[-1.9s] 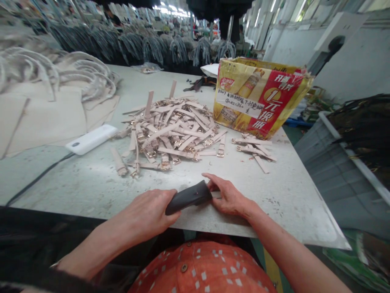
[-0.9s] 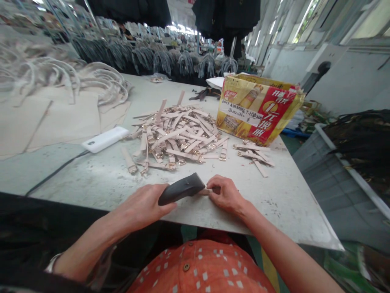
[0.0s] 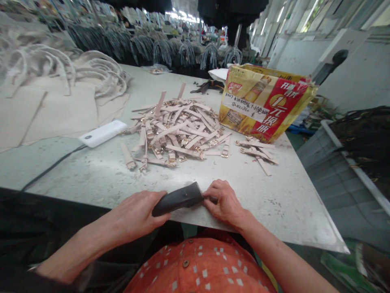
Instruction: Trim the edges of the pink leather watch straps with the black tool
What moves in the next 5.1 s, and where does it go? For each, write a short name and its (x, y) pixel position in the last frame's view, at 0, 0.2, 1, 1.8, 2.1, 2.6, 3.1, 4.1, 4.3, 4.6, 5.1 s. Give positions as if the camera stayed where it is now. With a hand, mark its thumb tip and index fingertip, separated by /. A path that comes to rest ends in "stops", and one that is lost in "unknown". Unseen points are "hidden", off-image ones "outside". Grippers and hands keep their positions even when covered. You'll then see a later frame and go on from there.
black electric trimmer: (177, 199) (170, 199) (179, 195) (188, 202) (184, 204) (186, 193) (183, 203) (161, 196) (163, 197) (161, 200) hidden
pink leather strap with buckle: (205, 197) (200, 198) (206, 194) (213, 197) (213, 197) (214, 196) (213, 198) (244, 143) hidden hidden hidden
pink leather strap with buckle: (226, 147) (226, 147) (226, 147) (226, 147) (226, 147) (226, 147) (226, 147) (226, 147) (224, 150) (212, 170) (207, 198)
left hand: (165, 213)/(164, 215) (159, 213)/(157, 214) (166, 210)/(164, 210) (169, 217)/(171, 211) (168, 217)/(168, 214) (173, 206)/(170, 206) (170, 216)/(168, 216) (155, 208)/(151, 207) (157, 209)/(153, 208) (154, 212)/(151, 216) unknown
right hand: (203, 201)/(200, 201) (202, 199)/(201, 204) (209, 195)/(200, 187) (213, 203)/(202, 183) (211, 203)/(202, 182) (212, 202)/(203, 183) (210, 205)/(202, 186) (246, 148)/(234, 143) (230, 151)/(217, 149) (217, 170)/(214, 172) (203, 206)/(201, 200)

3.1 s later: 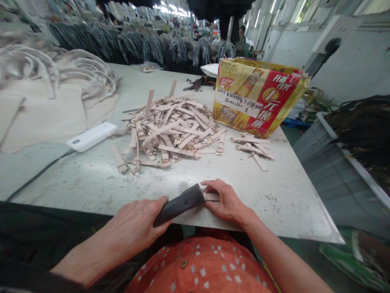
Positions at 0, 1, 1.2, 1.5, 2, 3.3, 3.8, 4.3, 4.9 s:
black electric trimmer: (179, 204) (157, 198) (159, 199) (157, 202) hidden (182, 204) (173, 203) stops
pink leather strap with buckle: (210, 197) (240, 140) hidden hidden hidden hidden hidden hidden hidden
pink leather strap with buckle: (221, 144) (221, 144) (219, 148) (207, 169) (203, 198) (210, 198) (208, 198) stops
left hand: (165, 218)/(164, 218) (151, 211)/(147, 210) (153, 211)/(150, 211) (149, 215)/(147, 218) unknown
right hand: (207, 205)/(198, 186) (242, 145)/(230, 140) (226, 148)/(213, 147) (213, 169)/(210, 170) (200, 205)/(197, 199) (209, 202)/(204, 204) (207, 203)/(204, 201) (206, 202)/(202, 201) (210, 196)/(209, 199)

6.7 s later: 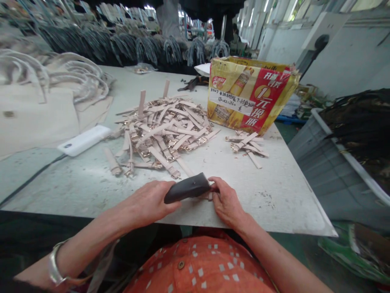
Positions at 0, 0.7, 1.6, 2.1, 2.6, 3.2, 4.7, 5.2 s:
black electric trimmer: (187, 188) (189, 189) hidden hidden (150, 220) (151, 219) (161, 210) (160, 207)
pink leather strap with buckle: (182, 165) (182, 165) (182, 165) (182, 165) (182, 162) (202, 184) (197, 193) (193, 193)
right hand: (216, 196)/(206, 183) (208, 202)/(204, 179) unknown

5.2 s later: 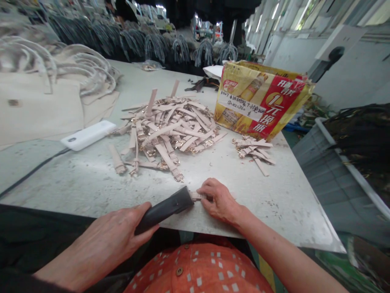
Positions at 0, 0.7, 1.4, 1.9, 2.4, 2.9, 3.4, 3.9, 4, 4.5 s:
black electric trimmer: (165, 209) (169, 211) (171, 196) (186, 195) (175, 203) (164, 190) (181, 191) (156, 212) (157, 213) (176, 212)
pink leather strap with buckle: (198, 196) (206, 196) (208, 196) (212, 196) (209, 196) (199, 195) (208, 189) (198, 201) (197, 201) (205, 201)
left hand: (156, 223)/(148, 228) (157, 223)/(150, 225) (163, 208)/(156, 209) (174, 206)/(167, 205) (165, 214)/(158, 214) (160, 205)/(149, 206) (168, 204)/(162, 205) (149, 229)/(141, 232) (148, 231)/(141, 233) (163, 226)/(157, 230)
right hand: (204, 201)/(196, 200) (206, 202)/(197, 182) (210, 201)/(198, 178) (209, 201)/(199, 177) (209, 202)/(198, 179) (206, 199)/(198, 182) (207, 197)/(198, 187) (203, 203)/(198, 206) stops

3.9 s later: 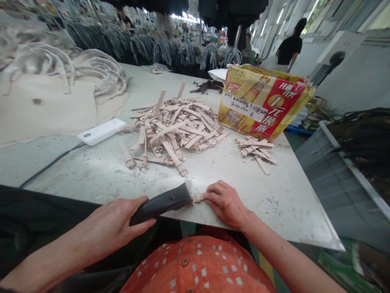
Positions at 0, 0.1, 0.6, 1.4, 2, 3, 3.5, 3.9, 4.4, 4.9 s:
black electric trimmer: (161, 203) (162, 205) (180, 204) (176, 204) (174, 203) (170, 202) (171, 202) (169, 202) (185, 197) (174, 181)
pink leather strap with buckle: (200, 197) (199, 197) (207, 197) (207, 195) (204, 196) (200, 195) (203, 193) (206, 192) (212, 191) (202, 190)
left hand: (155, 218)/(147, 221) (154, 219)/(147, 222) (168, 217)/(162, 221) (165, 217)/(157, 221) (163, 216)/(158, 217) (161, 214)/(156, 216) (162, 215)/(155, 219) (162, 215)/(155, 217) (172, 208)/(166, 210) (168, 193)/(158, 197)
right hand: (205, 198)/(200, 201) (203, 199)/(201, 202) (206, 200)/(202, 200) (204, 200)/(199, 191) (203, 195)/(202, 199) (199, 196)/(197, 199) (203, 193)/(206, 196) (213, 203)/(201, 197) (209, 196)/(204, 194) (210, 195)/(205, 190)

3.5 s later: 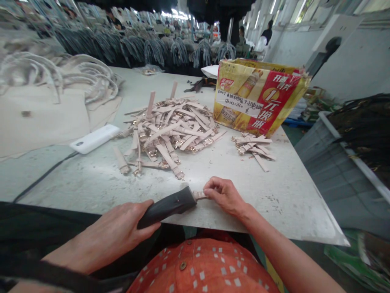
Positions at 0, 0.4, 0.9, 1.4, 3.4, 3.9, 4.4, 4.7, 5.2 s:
black electric trimmer: (168, 207) (166, 206) (182, 200) (169, 184) (141, 210) (157, 216) (160, 213) (162, 212) (167, 206)
pink leather strap with buckle: (201, 195) (204, 193) (211, 192) (200, 191) hidden hidden hidden hidden hidden
pink leather strap with buckle: (171, 162) (171, 162) (171, 162) (171, 162) (180, 185) (195, 196) (188, 194) (197, 196) (197, 196)
left hand: (159, 221)/(153, 225) (158, 220)/(152, 223) (169, 213)/(163, 215) (164, 198)/(154, 202) (134, 226)/(131, 229) (149, 231)/(144, 235) unknown
right hand: (201, 194)/(204, 198) (212, 204)/(199, 199) (207, 197)/(202, 195) (208, 196)/(203, 191) (184, 181)/(183, 182) (191, 201)/(190, 200) (189, 198)/(191, 203) (197, 199)/(197, 200) (201, 200)/(197, 204)

